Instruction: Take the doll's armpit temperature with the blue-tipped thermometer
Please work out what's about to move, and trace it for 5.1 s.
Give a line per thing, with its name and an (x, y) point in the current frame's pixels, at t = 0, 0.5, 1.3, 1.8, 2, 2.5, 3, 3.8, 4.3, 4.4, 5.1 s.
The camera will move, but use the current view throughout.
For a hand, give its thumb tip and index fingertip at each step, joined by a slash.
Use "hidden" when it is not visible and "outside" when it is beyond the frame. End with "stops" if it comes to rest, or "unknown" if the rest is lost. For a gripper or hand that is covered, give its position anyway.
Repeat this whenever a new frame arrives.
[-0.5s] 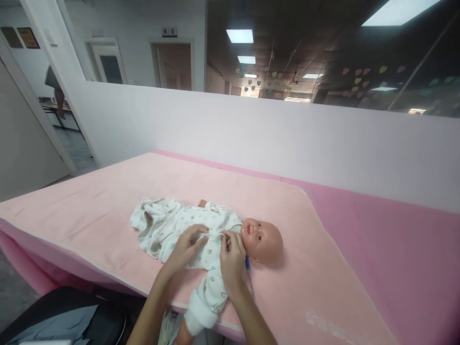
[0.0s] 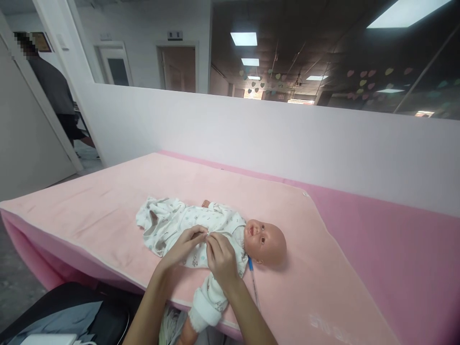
left hand: (207, 233)/(212, 231) (207, 233)/(212, 231) (208, 234)/(212, 235) (210, 239)/(214, 238) (206, 239)/(208, 234) (193, 237)/(196, 235) (200, 240)/(201, 233) (193, 234)/(196, 236) (196, 239)/(201, 234) (194, 238)/(200, 232) (184, 228)/(190, 227)
right hand: (211, 243)/(204, 237) (209, 239)/(204, 238) (210, 240)/(208, 236) (214, 240)/(208, 235) (214, 239)/(210, 240) (217, 240)/(211, 244) (217, 239)/(211, 240) (217, 240)/(212, 241) (217, 240)/(212, 240) (218, 240)/(212, 241) (221, 239)/(217, 235)

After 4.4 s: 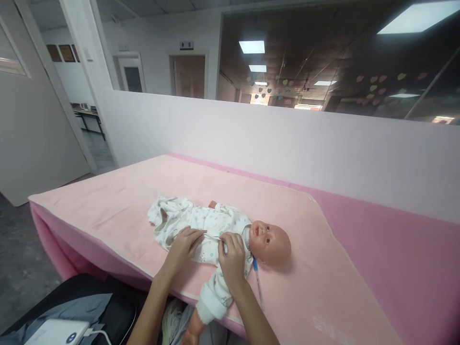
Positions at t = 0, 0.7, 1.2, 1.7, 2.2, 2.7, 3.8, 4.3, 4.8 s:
blue-tipped thermometer: (259, 282) (259, 282) (259, 282) (257, 292) (237, 286) hidden hidden hidden hidden
white patterned baby onesie with ties: (205, 238) (205, 239) (204, 236) (199, 239) (195, 237) (196, 239) (205, 238) stops
left hand: (202, 236)/(208, 231) (193, 226)/(198, 225) (241, 232)/(242, 225) (238, 235)/(242, 231) (225, 214)/(227, 212) (224, 218)/(228, 216) (223, 206)/(226, 197) (223, 212)/(228, 211) (226, 214)/(230, 210)
right hand: (224, 239)/(219, 239) (228, 238)/(224, 234) (256, 277)/(253, 274) (264, 297)/(263, 303) (251, 280)/(249, 274) (230, 220)/(235, 212) (236, 211)/(238, 206) (227, 220)/(227, 216) (268, 230)/(262, 226)

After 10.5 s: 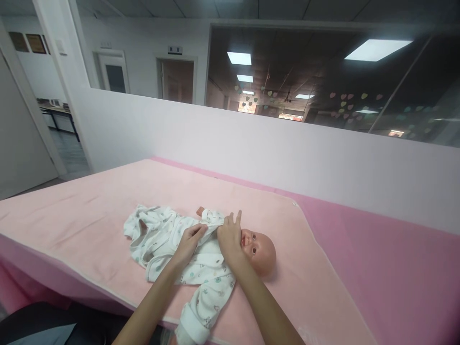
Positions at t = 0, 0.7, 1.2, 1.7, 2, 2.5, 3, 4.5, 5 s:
blue-tipped thermometer: hidden (233, 222) (247, 231) (250, 309) (247, 292) (242, 290) hidden hidden hidden
left hand: (207, 226)/(211, 229) (209, 228)/(207, 239) (210, 229)/(211, 238) (220, 245)/(224, 242) (218, 248)/(224, 244) (217, 248)/(223, 244) (218, 244)/(221, 242) stops
right hand: (222, 229)/(223, 228) (258, 227)/(251, 226) (266, 255)/(262, 244) (258, 338)/(251, 319) (255, 318)/(247, 301) (253, 310)/(244, 298) (223, 261)/(214, 254) (225, 247)/(222, 249) (224, 247)/(221, 249)

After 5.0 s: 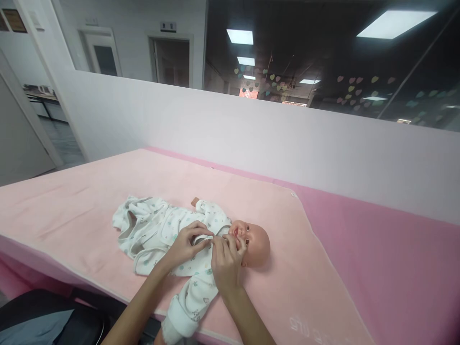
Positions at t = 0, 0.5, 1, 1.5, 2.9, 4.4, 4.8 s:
white patterned baby onesie with ties: (179, 241) (179, 241) (180, 242) (178, 244) (176, 241) (172, 244) (170, 247)
left hand: (209, 239)/(215, 232) (208, 236)/(211, 240) (207, 234)/(211, 232) (205, 245)/(211, 231) (190, 244)/(195, 238) (192, 243)/(195, 234) (190, 246)/(196, 235)
right hand: (216, 240)/(212, 242) (215, 240)/(212, 243) (209, 242)/(209, 239) (210, 244)/(206, 233) (197, 239)/(193, 242) (196, 240)/(193, 236) (194, 242)/(193, 240)

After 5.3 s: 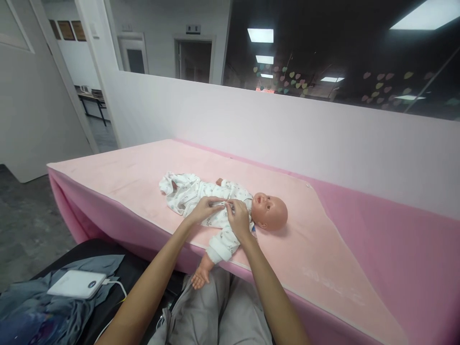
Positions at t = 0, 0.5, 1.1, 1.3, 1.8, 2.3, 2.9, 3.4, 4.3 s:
left hand: (225, 206)/(229, 200) (224, 205)/(226, 203) (223, 207)/(223, 206) (221, 206)/(224, 205) (215, 207)/(216, 208) (218, 203)/(220, 199) (223, 205)/(225, 202) (218, 204)/(221, 199) (211, 204)/(215, 199)
right hand: (228, 203)/(226, 204) (227, 204)/(225, 204) (226, 205)/(224, 206) (225, 205)/(225, 206) (223, 206)/(224, 208) (230, 205)/(227, 204) (237, 206)/(231, 203) (243, 207)/(235, 204) (215, 201)/(213, 202)

